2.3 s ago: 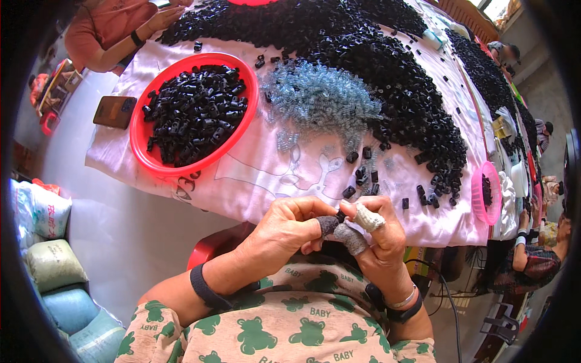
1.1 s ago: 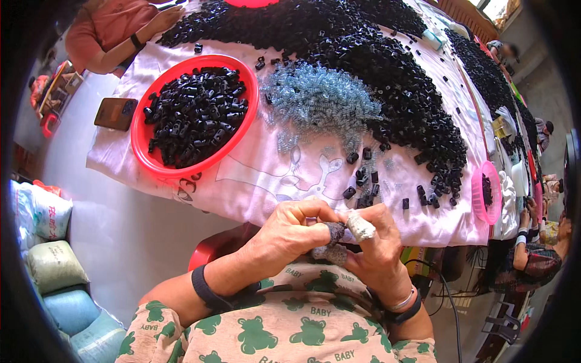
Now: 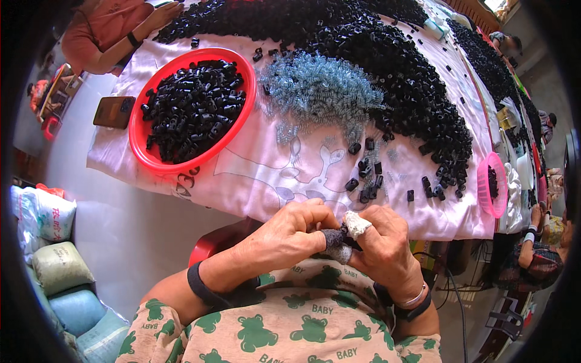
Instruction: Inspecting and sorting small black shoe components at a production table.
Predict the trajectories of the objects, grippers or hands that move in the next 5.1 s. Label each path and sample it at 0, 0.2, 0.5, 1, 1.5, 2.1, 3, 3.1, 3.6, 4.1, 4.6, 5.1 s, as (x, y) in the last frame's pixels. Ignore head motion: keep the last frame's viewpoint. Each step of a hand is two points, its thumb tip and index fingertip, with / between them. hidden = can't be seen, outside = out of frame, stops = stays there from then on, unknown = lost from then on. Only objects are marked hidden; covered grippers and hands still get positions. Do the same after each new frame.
left hand: (337, 240)/(337, 237) (332, 241)/(333, 240) (332, 239)/(338, 241) (334, 231)/(347, 226) (336, 233)/(343, 229) (327, 236)/(336, 234) (341, 229)/(352, 226) (342, 228)/(351, 225) (338, 227)/(344, 224) (337, 232)/(341, 225) (341, 235)/(346, 231) (337, 238)/(340, 238)
right hand: (348, 240)/(354, 230) (345, 244)/(353, 233) (343, 243)/(347, 226) (345, 237)/(349, 218) (341, 239)/(344, 216) (343, 238)/(348, 220) (330, 247)/(344, 212) (331, 246)/(344, 212) (337, 235)/(349, 207) (340, 237)/(346, 209) (341, 236)/(352, 218) (345, 241)/(353, 232)

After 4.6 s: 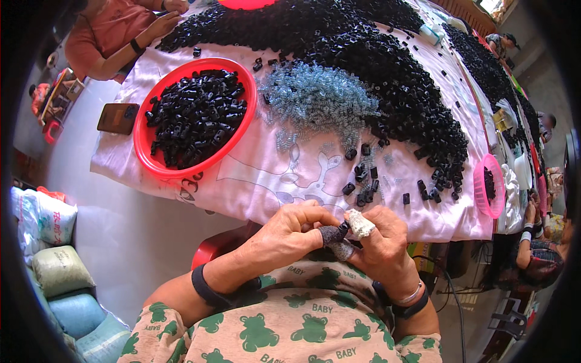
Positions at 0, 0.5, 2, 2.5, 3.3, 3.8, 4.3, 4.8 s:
left hand: (338, 236)/(343, 232) (335, 239)/(338, 240) (339, 229)/(344, 224) (338, 233)/(354, 229) (337, 232)/(348, 233) (339, 228)/(342, 228) (342, 221)/(346, 223) (333, 219)/(342, 223)
right hand: (339, 237)/(349, 219) (343, 242)/(351, 233) (346, 237)/(358, 227) (358, 235)/(365, 226) (352, 235)/(358, 225) (339, 235)/(352, 227) (337, 230)/(353, 221) (325, 236)/(345, 223)

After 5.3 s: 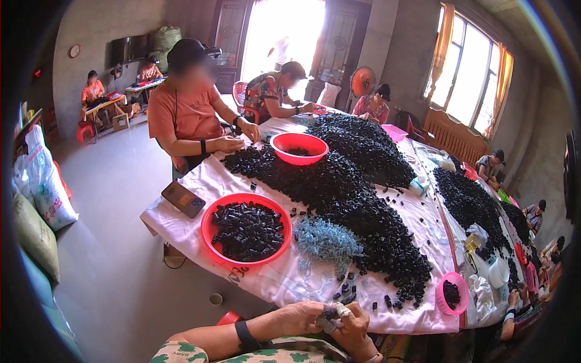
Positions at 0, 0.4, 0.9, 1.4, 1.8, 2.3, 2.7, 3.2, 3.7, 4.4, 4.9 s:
left hand: (328, 307)/(337, 312) (330, 309)/(333, 310) (329, 312)/(335, 310) (328, 316)/(335, 314) (322, 318)/(332, 317) (324, 318)/(329, 318) (325, 319)/(327, 322) (324, 318)/(326, 321) (324, 317)/(325, 319) (326, 312)/(328, 316) (326, 314)/(331, 315)
right hand: (317, 321)/(334, 309) (323, 319)/(334, 312) (326, 323)/(336, 317) (326, 323)/(338, 316) (329, 321)/(339, 316) (328, 321)/(338, 317) (327, 322)/(336, 318) (332, 322)/(337, 317) (327, 322)/(335, 317) (332, 319)/(337, 314) (336, 317)/(339, 314)

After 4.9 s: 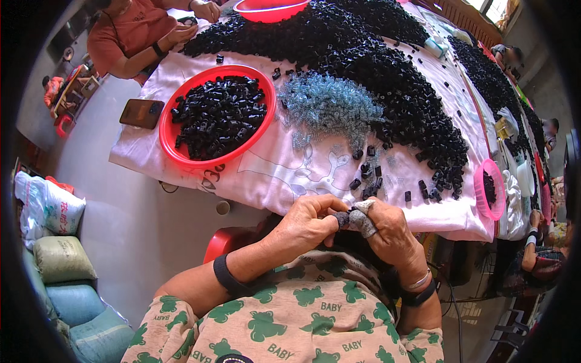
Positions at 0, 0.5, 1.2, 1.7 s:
small black plastic component: (349, 214) (351, 206) (328, 180) (327, 184)
left hand: (342, 218)/(350, 217) (342, 214)/(353, 208) (316, 186)/(325, 180) (317, 189)/(325, 183)
right hand: (357, 221)/(360, 216) (357, 214)/(365, 211) (395, 196)/(394, 187) (376, 223)/(370, 211)

